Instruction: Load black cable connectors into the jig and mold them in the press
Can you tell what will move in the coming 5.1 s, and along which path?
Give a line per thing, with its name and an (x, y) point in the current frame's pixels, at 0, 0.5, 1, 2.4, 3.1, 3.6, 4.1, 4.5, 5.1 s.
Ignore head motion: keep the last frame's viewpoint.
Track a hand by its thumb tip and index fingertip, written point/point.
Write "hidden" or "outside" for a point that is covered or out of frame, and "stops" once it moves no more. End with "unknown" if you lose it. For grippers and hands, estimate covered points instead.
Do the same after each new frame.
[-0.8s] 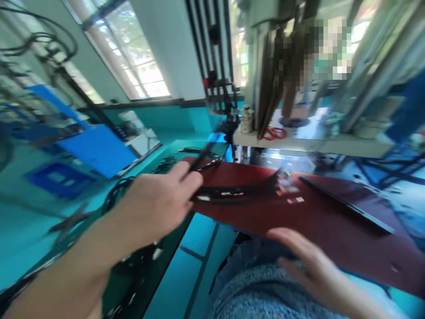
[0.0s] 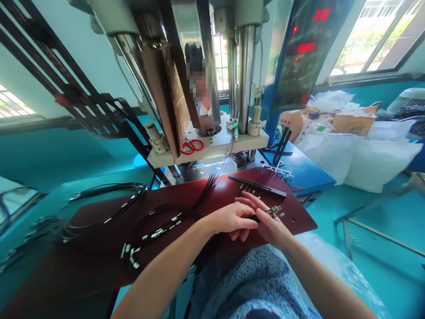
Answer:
black cable bundle with white tags: (131, 257) (136, 252) stops
dark metal jig bar: (258, 185) (258, 185) (254, 185) (261, 191) (264, 193) (259, 190) (264, 191) (258, 189) (263, 194)
left hand: (259, 228)/(260, 231) (266, 209)/(266, 214) (262, 202)/(256, 205) (264, 210)/(264, 215) (264, 205)/(263, 207) (264, 202)/(262, 207) (263, 199)/(262, 204) (261, 198)/(258, 203) (260, 197)/(258, 200)
right hand: (259, 206)/(245, 192) (254, 189)/(244, 185) (274, 193)/(267, 186) (268, 196)/(265, 209) (269, 198)/(261, 192) (265, 199)/(258, 193) (270, 199)/(263, 192) (265, 199)/(258, 192) (268, 199)/(260, 193)

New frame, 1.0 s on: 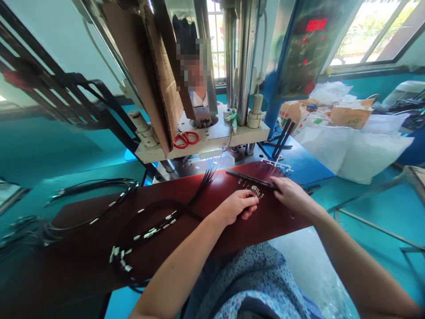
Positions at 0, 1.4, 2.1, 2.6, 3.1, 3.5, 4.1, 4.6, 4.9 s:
dark metal jig bar: (252, 180) (261, 187) (264, 189) (258, 186) (264, 187) (257, 185) (262, 190) (260, 190) (259, 188)
left hand: (262, 200)/(255, 202) (264, 207)/(264, 212) (264, 202)/(262, 203) (264, 199)/(262, 203) (263, 196)/(261, 200) (261, 195)/(257, 199) (260, 194)/(258, 196) (255, 184)/(252, 188) (254, 188)/(250, 194)
right hand: (273, 189)/(267, 181) (268, 193)/(265, 206) (269, 195)/(261, 188) (265, 196)/(257, 188) (271, 195)/(262, 187) (265, 196)/(258, 188) stops

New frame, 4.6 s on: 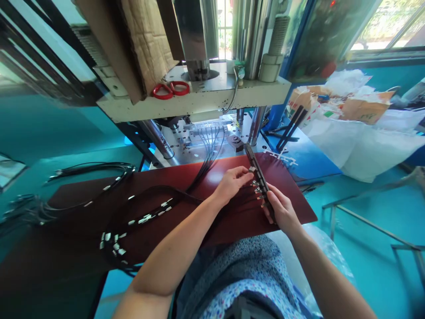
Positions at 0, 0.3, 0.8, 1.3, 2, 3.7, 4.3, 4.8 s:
black cable bundle with white tags: (155, 214) (155, 214) (155, 214) (155, 214) (155, 214) (187, 195) (190, 183) (199, 185)
black cable bundle with white tags: (115, 245) (115, 245) (112, 244) (112, 244) (112, 242) (99, 215) stops
dark metal jig bar: (261, 183) (260, 181) (259, 180) (260, 180) (258, 182) (246, 188) stops
dark metal jig bar: (209, 128) (209, 128) (209, 128) (209, 128) (209, 128) hidden hidden (217, 124)
left hand: (257, 176)/(253, 180) (255, 180)/(250, 186) (253, 170)/(249, 180) (244, 163)/(244, 172) (237, 164)/(238, 172) (218, 153)/(216, 154) (214, 148)/(214, 147) (219, 141)/(228, 144)

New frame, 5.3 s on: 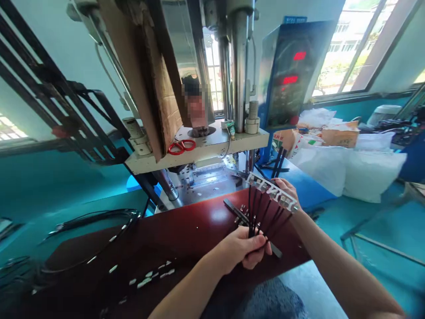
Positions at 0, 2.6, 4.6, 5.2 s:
black cable bundle with white tags: (199, 266) (104, 245) hidden hidden
black cable bundle with white tags: (108, 270) (108, 270) (145, 228) (184, 201)
dark metal jig bar: (272, 189) (234, 182) stops
white plastic molding runner: (273, 194) (268, 186) hidden hidden
left hand: (265, 230)/(266, 246) (114, 201)/(119, 201) (202, 191)/(199, 192) (210, 180)/(210, 176)

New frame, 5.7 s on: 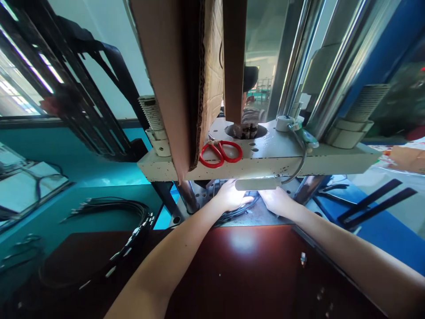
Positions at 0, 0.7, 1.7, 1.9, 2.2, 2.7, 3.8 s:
black cable bundle with white tags: (216, 221) (218, 221) (210, 222) (213, 222) (204, 223) stops
left hand: (254, 198)/(252, 187) (250, 192)/(250, 184) (238, 195)/(239, 182) (239, 193)/(239, 181) unknown
right hand: (263, 192)/(253, 187) (262, 190)/(254, 186) (245, 184)/(237, 184) (245, 182)/(237, 183) (263, 179)/(257, 177) (267, 181)/(260, 180) outside

